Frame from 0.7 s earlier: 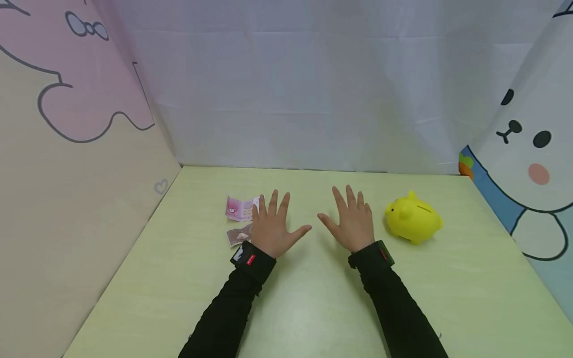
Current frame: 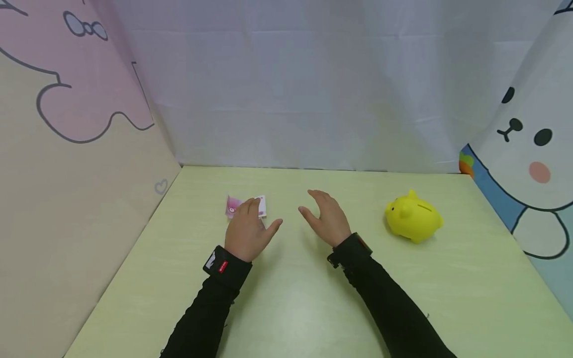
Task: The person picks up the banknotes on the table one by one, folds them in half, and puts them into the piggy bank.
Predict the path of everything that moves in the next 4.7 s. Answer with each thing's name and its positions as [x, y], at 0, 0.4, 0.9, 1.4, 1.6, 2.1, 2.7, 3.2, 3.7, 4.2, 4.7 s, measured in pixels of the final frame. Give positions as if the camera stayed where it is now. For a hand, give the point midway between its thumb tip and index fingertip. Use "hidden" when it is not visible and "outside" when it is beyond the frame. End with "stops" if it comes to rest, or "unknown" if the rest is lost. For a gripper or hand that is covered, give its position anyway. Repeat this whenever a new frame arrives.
brown banknote: [247, 231] [247, 231] [247, 231] [246, 231] [248, 231] [249, 230] [253, 230] [262, 224] [276, 213] [298, 205] [315, 200]
left hand: [269, 211] [248, 220] [228, 225] [230, 229] [230, 228] [232, 231] [238, 233] [245, 231] [259, 222] [277, 210] [295, 204]
right hand: [303, 200] [286, 208] [273, 220] [266, 225] [264, 226] [265, 228] [268, 229] [278, 222] [293, 217] [316, 213] [332, 205]

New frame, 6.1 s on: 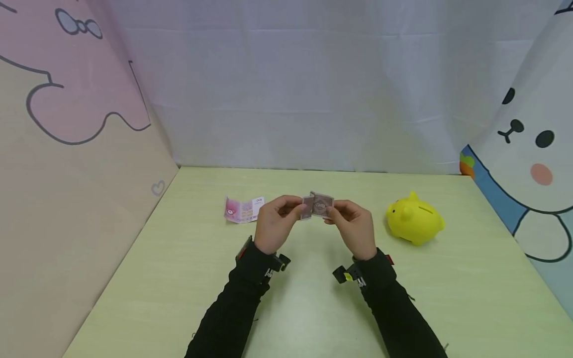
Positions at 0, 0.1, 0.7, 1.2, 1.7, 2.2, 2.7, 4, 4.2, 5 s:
left hand: [304, 205] [306, 206] [312, 208] [314, 209] [317, 209] [317, 210] [318, 210] [310, 209] stops
right hand: [327, 208] [325, 208] [318, 211] [314, 212] [315, 211] [316, 211] [320, 209] stops

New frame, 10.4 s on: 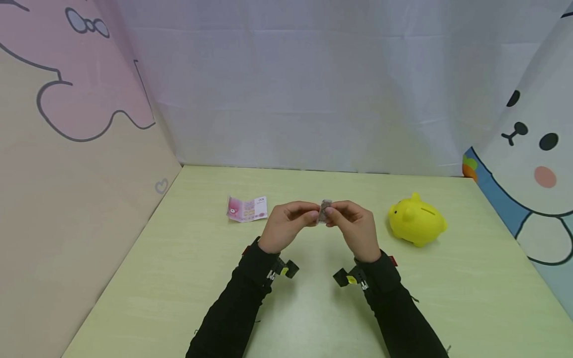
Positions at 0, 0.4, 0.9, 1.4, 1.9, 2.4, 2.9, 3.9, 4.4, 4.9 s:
right hand: [325, 209] [324, 210] [322, 211] [321, 212] [323, 208] [321, 211] [321, 212] [329, 208] [390, 196] [425, 202]

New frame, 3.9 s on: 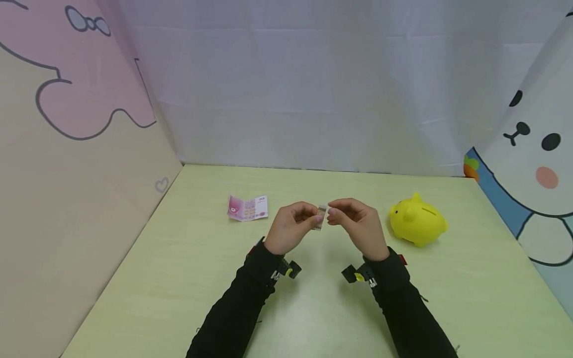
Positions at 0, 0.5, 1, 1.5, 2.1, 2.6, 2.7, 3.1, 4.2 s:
yellow piggy bank: [418, 222] [418, 222] [418, 222] [415, 221] [409, 223] [392, 224] [387, 225] [371, 227] [332, 237]
right hand: [329, 208] [391, 196] [426, 203] [423, 213] [414, 216] [396, 218] [391, 218] [375, 220] [332, 232]

